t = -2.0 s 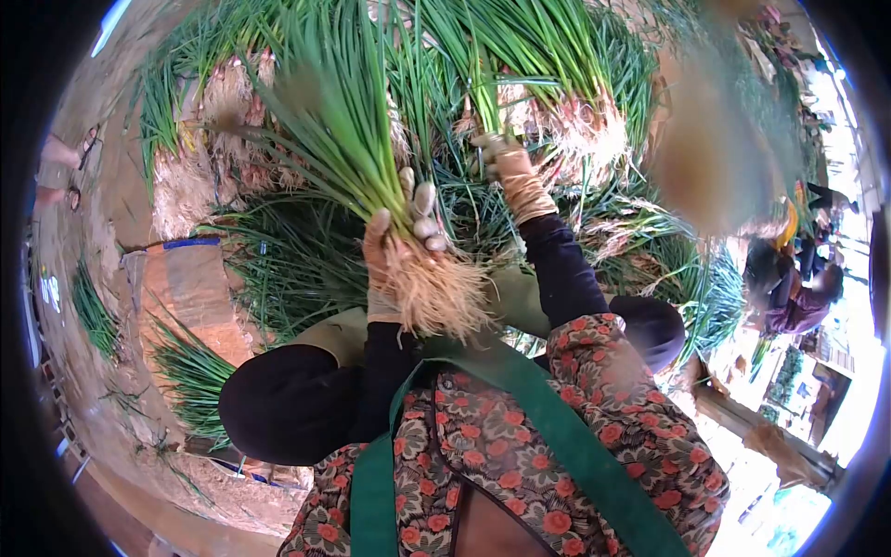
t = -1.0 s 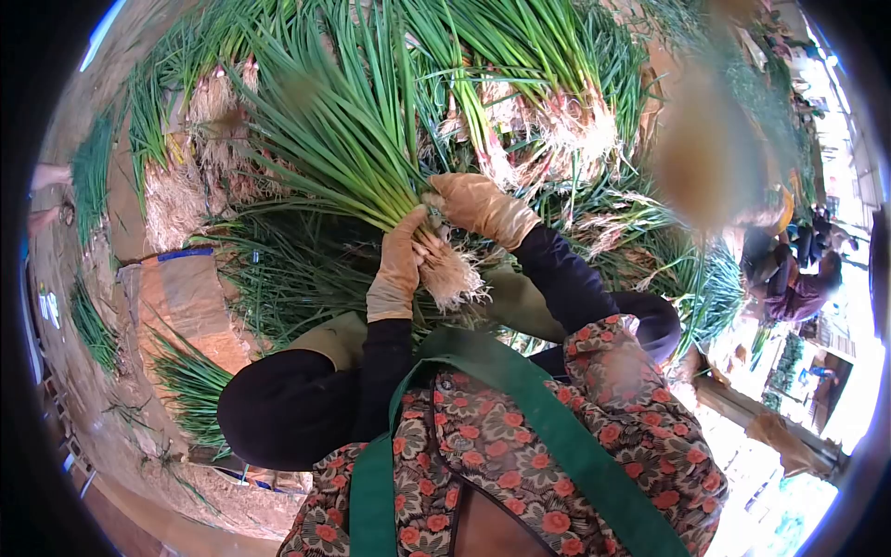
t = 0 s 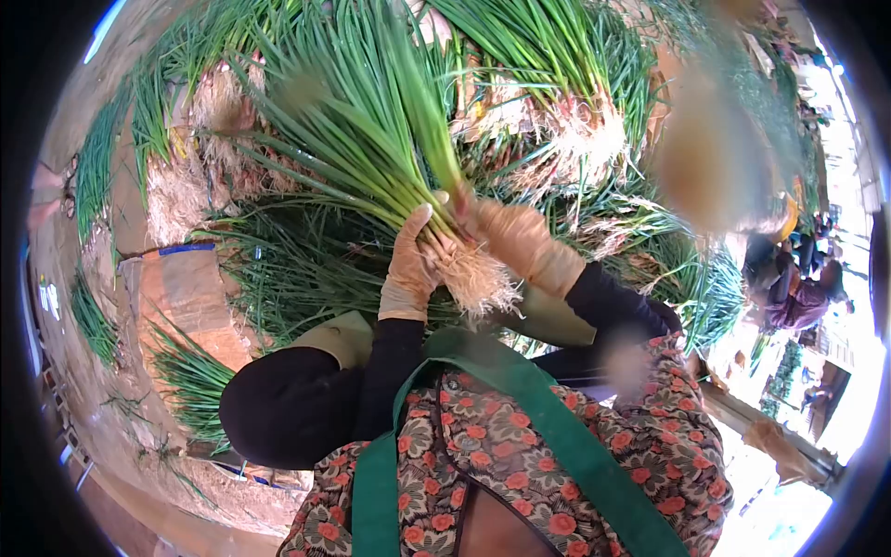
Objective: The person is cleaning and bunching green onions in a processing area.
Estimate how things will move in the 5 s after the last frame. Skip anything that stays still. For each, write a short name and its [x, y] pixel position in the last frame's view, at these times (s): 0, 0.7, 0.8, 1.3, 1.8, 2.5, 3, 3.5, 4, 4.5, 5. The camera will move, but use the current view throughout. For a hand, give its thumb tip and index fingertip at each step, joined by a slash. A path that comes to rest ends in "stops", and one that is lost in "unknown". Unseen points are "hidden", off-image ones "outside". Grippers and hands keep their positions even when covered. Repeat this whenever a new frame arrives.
bunch of green onions: [387, 184] [390, 180] [396, 182] [393, 183] [399, 183] [389, 186] [395, 186] [412, 185] [394, 174] [412, 183] [408, 185]
left hand: [421, 209]/[441, 200] [414, 214]/[444, 192] [399, 220]/[443, 201] [399, 219]/[440, 220] [407, 219]/[448, 205] [390, 218]/[430, 204] [385, 227]/[418, 233] [426, 215]/[462, 202] [406, 212]/[460, 183] [430, 210]/[463, 200] [416, 218]/[468, 205]
right hand: [486, 222]/[473, 200] [436, 147]/[436, 153] [447, 151]/[442, 150] [458, 146]/[456, 145] [446, 162]/[434, 167] [476, 137]/[467, 159] [505, 132]/[497, 144] [459, 177]/[459, 161] [537, 134]/[545, 118] [496, 249]/[488, 228] [450, 164]/[436, 174]

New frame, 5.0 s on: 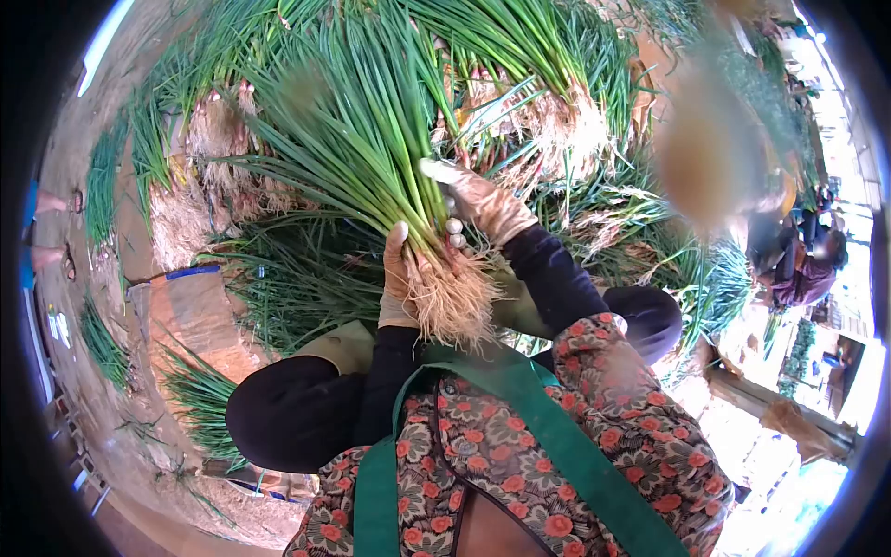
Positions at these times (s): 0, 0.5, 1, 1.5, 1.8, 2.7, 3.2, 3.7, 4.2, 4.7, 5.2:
left hand: [398, 222]/[447, 206] [375, 234]/[430, 197] [394, 225]/[438, 206] [397, 222]/[438, 205] [404, 221]/[452, 218] [387, 220]/[443, 194] [409, 213]/[441, 200] [400, 213]/[448, 212] [407, 216]/[428, 207] [388, 216]/[440, 192] [415, 208]/[443, 203]
right hand: [429, 170]/[418, 180] [447, 161]/[439, 172] [462, 193]/[465, 192] [435, 169]/[428, 175] [437, 170]/[427, 169] [462, 160]/[469, 159] [469, 249]/[465, 229] [464, 173]/[455, 191] [425, 186]/[425, 184] [466, 191]/[471, 188] [472, 250]/[466, 237]

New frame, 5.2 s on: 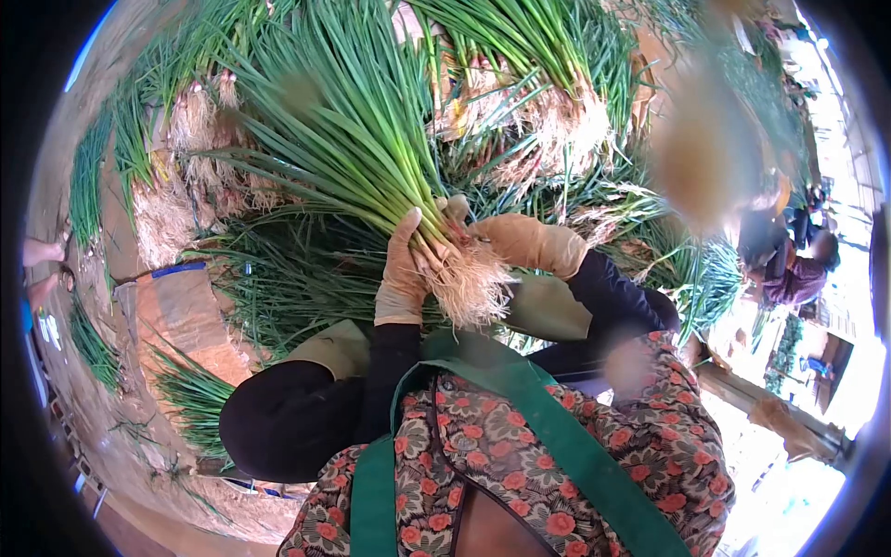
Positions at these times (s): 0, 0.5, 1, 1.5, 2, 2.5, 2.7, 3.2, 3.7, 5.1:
bunch of green onions: [387, 184] [396, 174] [387, 177] [390, 178] [385, 180] [379, 185] [377, 188] [368, 178] stops
left hand: [413, 210]/[442, 203] [429, 210]/[451, 208] [401, 215]/[452, 187] [404, 211]/[450, 190] [409, 219]/[433, 200] [382, 223]/[434, 203] [371, 227]/[432, 181] [404, 206]/[427, 193] [364, 228]/[417, 182] [388, 225]/[425, 208]
right hand: [470, 252]/[464, 237] [449, 183]/[445, 188] [583, 71]/[592, 68] [510, 182]/[487, 171] [436, 173]/[434, 168] [482, 179]/[478, 179] [487, 260]/[487, 256] [451, 142]/[457, 144] [439, 197]/[442, 198] [472, 182]/[455, 168]

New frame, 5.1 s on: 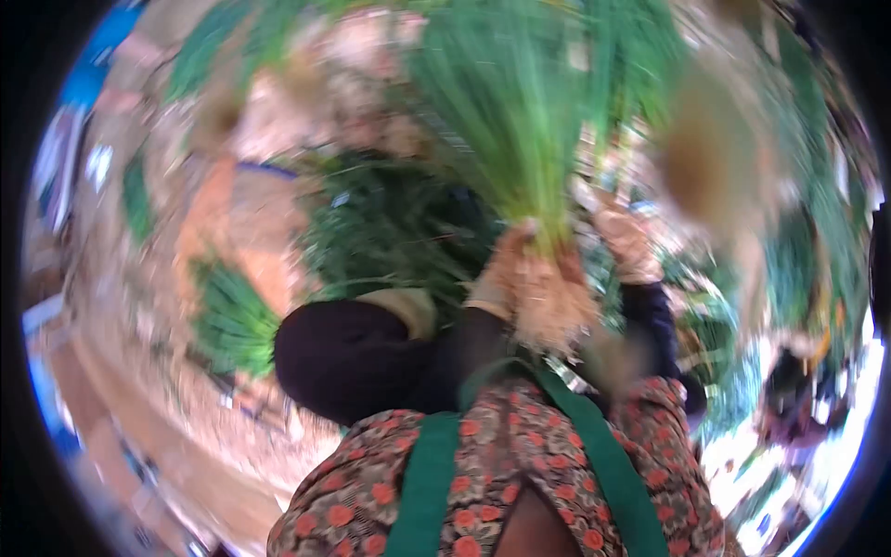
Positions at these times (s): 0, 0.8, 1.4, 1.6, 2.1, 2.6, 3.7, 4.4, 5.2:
bunch of green onions: [526, 170] [493, 172] [530, 176] [525, 179] [520, 179] [540, 179] [537, 182] stops
left hand: [532, 221]/[565, 221] [502, 211]/[546, 209] [542, 213]/[568, 211] [538, 215]/[561, 215] [527, 212]/[575, 205] [544, 210]/[580, 212] [544, 215]/[576, 223] [541, 214]/[577, 219] [503, 216]/[560, 209]
right hand: [594, 217]/[584, 199] [590, 146]/[587, 148] [586, 259]/[582, 251] [582, 201]/[575, 194] [569, 231]/[575, 231] [612, 214]/[606, 203] [574, 185]/[581, 177] [575, 173]/[571, 172] [599, 189]/[583, 192]

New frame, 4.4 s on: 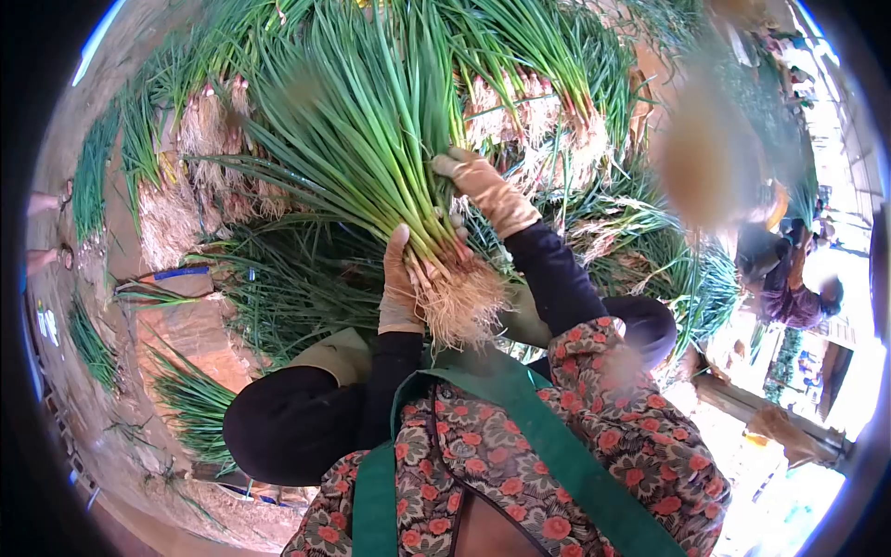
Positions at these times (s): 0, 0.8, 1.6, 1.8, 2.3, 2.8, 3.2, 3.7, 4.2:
left hand: [400, 223]/[443, 210] [366, 241]/[418, 209] [381, 226]/[434, 202] [386, 225]/[431, 202] [374, 229]/[427, 206] [369, 237]/[425, 207] [368, 237]/[429, 203] [376, 227]/[431, 202] [363, 244]/[432, 201]
right hand: [432, 163]/[432, 162] [457, 169]/[441, 180] [487, 171]/[482, 161] [479, 256]/[467, 231] [438, 170]/[427, 184] [461, 137]/[450, 149] [441, 209]/[441, 214] [445, 203]/[449, 202] [453, 161]/[470, 151]

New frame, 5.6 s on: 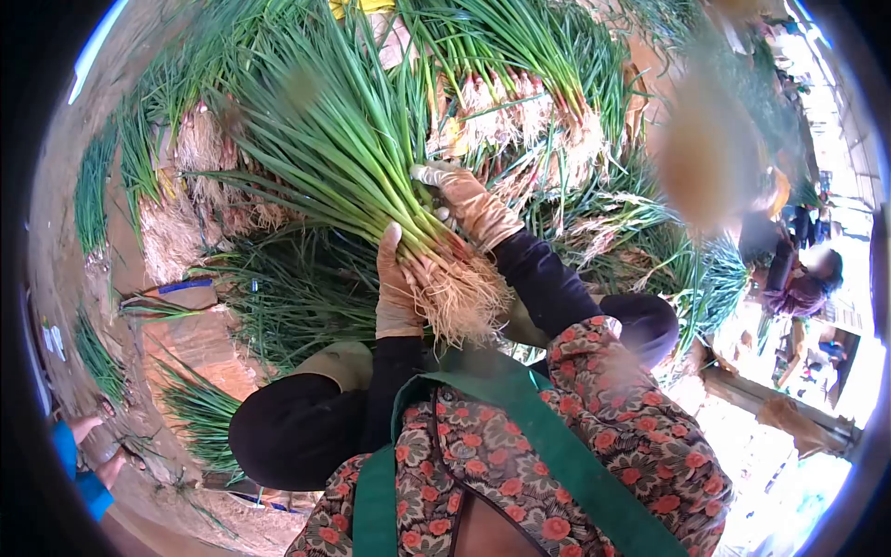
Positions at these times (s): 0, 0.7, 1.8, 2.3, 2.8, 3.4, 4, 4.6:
bunch of green onions: [373, 198] [370, 191] [380, 200] [380, 206] [371, 209] [389, 204] [386, 203] [359, 216]
left hand: [390, 228]/[413, 208] [365, 239]/[426, 197] [398, 232]/[430, 212] [393, 234]/[420, 218] [374, 241]/[424, 217] [397, 235]/[423, 212] [402, 232]/[420, 215] [343, 261]/[395, 200]
right hand: [431, 173]/[418, 171] [578, 116]/[578, 99] [451, 169]/[455, 161] [431, 214]/[431, 207] [452, 161]/[455, 164] [454, 196]/[438, 214] [469, 151]/[448, 158] [462, 258]/[452, 252]

